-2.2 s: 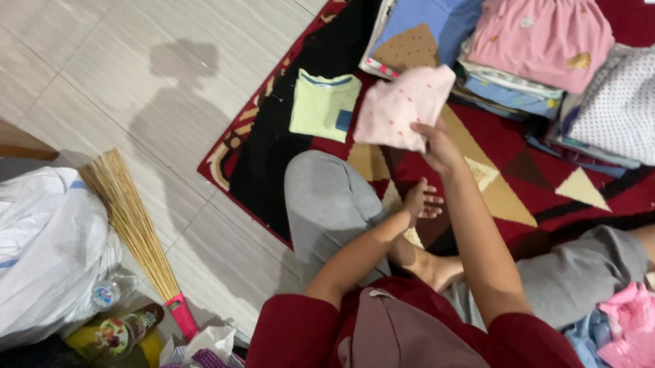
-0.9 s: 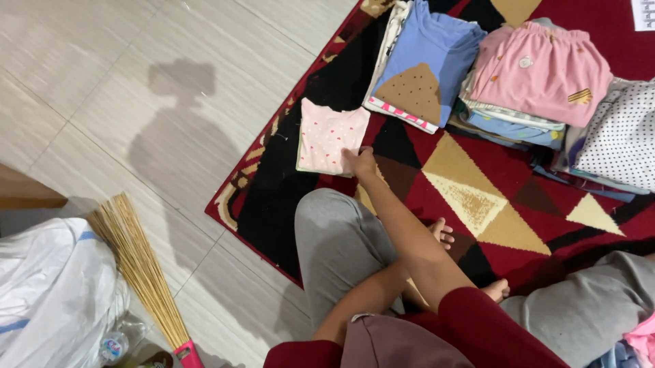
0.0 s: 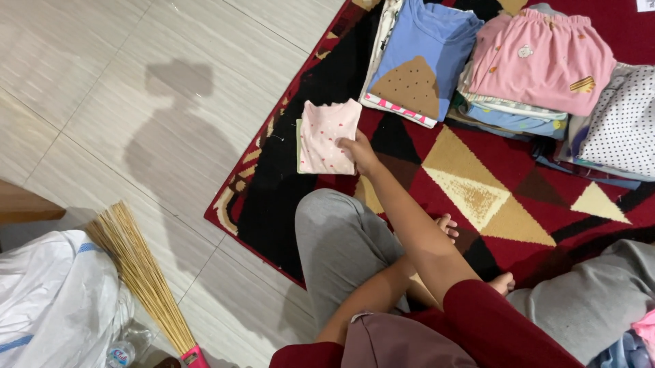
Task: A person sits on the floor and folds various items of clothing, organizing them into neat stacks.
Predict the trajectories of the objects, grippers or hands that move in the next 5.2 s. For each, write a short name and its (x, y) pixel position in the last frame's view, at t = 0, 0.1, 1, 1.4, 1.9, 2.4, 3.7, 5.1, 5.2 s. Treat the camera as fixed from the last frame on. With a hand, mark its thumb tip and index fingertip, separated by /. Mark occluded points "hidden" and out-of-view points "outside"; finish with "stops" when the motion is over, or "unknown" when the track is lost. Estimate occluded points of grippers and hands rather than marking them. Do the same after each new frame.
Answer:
pink and white striped shirt: (646, 329) (646, 329) (646, 329) (646, 329) (638, 322) (426, 213) (416, 205) (440, 185) (432, 182)
left hand: (445, 215)/(454, 225) (444, 213)/(454, 224) (460, 260)/(455, 255) (491, 312)/(481, 293) (485, 301)/(490, 283) (453, 218)/(434, 211) (453, 252)/(459, 222) (418, 178)/(413, 158) (409, 197)/(398, 175)
right hand: (336, 144)/(340, 132) (338, 142)/(341, 130) (397, 211)/(398, 186) (588, 280)/(599, 269) outside (468, 348)/(456, 325) (505, 260)/(498, 259) (506, 289)/(497, 273) (508, 268)/(504, 254)

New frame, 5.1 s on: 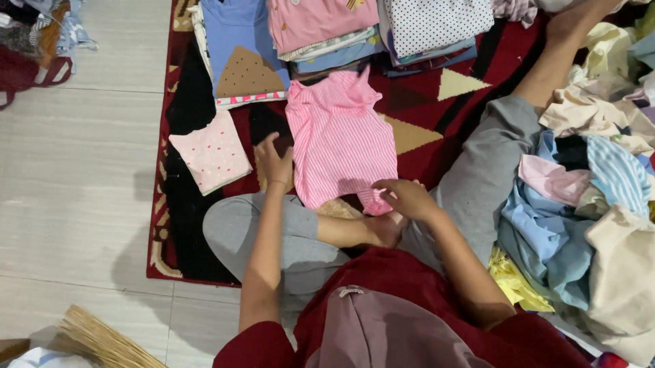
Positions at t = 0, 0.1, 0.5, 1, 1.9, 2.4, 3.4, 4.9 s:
pink and white striped shirt: (343, 141) (340, 142) (333, 143) (337, 140) (332, 133) (333, 128) (375, 140) (346, 122)
left hand: (291, 147)/(277, 133) (300, 166)/(284, 153) (293, 160)/(290, 137) (285, 175)/(286, 168) (296, 160)/(292, 158) (285, 157)/(283, 158) (275, 148)/(272, 145) (274, 167)/(279, 156)
right hand: (384, 197)/(376, 189) (392, 179)/(387, 170) (388, 180)/(382, 170) (410, 176)/(411, 177) (380, 136)/(385, 136) (395, 92)/(390, 90) (474, 101)/(474, 98) (429, 145)/(431, 138)

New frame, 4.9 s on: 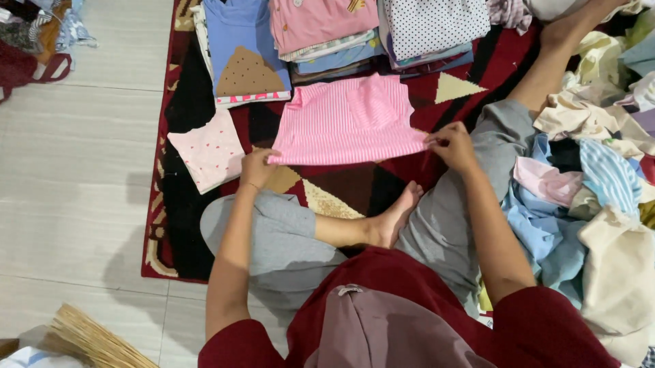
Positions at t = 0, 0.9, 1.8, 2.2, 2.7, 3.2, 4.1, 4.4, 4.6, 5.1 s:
left hand: (275, 166)/(280, 155) (271, 181)/(277, 178) (272, 166)/(273, 163) (289, 168)/(290, 162) (321, 161)/(317, 160) (334, 159)/(328, 159) (348, 175)/(354, 156) (305, 133)/(295, 120) (300, 116)/(284, 102) (290, 95)/(290, 96)
right hand: (429, 147)/(431, 139) (414, 169)/(418, 174) (393, 122)/(397, 116) (360, 147)/(354, 137) (384, 178)/(388, 165) (407, 168)/(408, 162) (386, 166)/(389, 163) (407, 115)/(409, 115) (401, 90)/(406, 92) (409, 83)/(408, 79)

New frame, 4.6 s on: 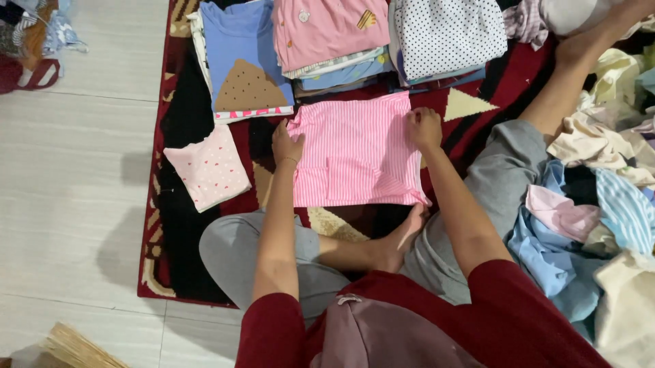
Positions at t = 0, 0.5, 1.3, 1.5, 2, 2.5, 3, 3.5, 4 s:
pink and white striped shirt: (356, 151) (357, 152) (354, 175) stops
left hand: (303, 135)/(287, 120) (293, 114)/(293, 114) (293, 163)/(290, 152) (305, 157)/(302, 141) (291, 145)/(289, 136) (342, 184)/(323, 151) (353, 193)/(348, 164) (335, 177)/(335, 176) (337, 179)/(330, 178)
right hand: (410, 113)/(414, 114) (417, 106)/(417, 102) (424, 156)/(424, 141) (413, 161)/(411, 145) (432, 143)/(431, 142) (404, 167)/(415, 143) (399, 182)/(400, 171) (402, 199)/(399, 193) (396, 190)/(397, 178)

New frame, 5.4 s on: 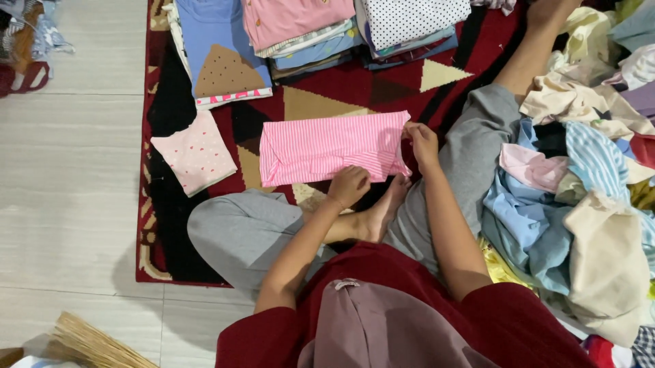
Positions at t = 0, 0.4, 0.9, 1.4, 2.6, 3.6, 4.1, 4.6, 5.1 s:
pink and white striped shirt: (334, 148) (336, 148) (335, 149) (334, 153) (364, 147) (370, 150) (369, 153) (370, 152) (374, 150)
left hand: (371, 180)/(368, 179) (340, 148)/(335, 149) (346, 145)/(342, 131) (363, 165)/(344, 135) (348, 147)/(341, 134) (347, 168)/(329, 154) (340, 185)/(335, 183) (342, 185)/(336, 182) (334, 198)/(336, 198)
right hand: (410, 128)/(403, 127) (407, 129)/(402, 128) (381, 139)/(380, 125) (369, 142)/(374, 122) (393, 129)/(363, 135) (395, 160)/(405, 127) (334, 165)/(330, 149) (374, 133)/(387, 112) (346, 157)/(346, 145)

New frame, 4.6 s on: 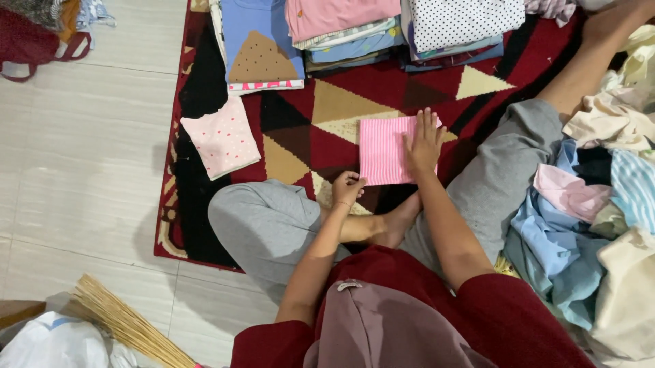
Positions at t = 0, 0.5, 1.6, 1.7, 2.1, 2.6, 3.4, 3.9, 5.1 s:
pink and white striped shirt: (397, 150) (401, 150) (362, 130) (362, 133) (361, 145) (363, 139) (355, 149) (356, 151) (212, 24)
left hand: (364, 181)/(359, 178) (356, 193)/(357, 194) (370, 179)/(372, 178) (366, 170)/(370, 174) (371, 181)/(365, 176) (349, 165)/(334, 139) (356, 170)/(354, 146) (344, 157)/(332, 138) (339, 163)/(348, 162)
right hand: (404, 132)/(420, 111) (371, 153)/(373, 141) (387, 153)/(392, 153) (383, 159)/(387, 162) (393, 150)/(409, 131) (400, 139)/(400, 133) (354, 165)/(354, 143) (366, 152)/(382, 128) (240, 35)/outside

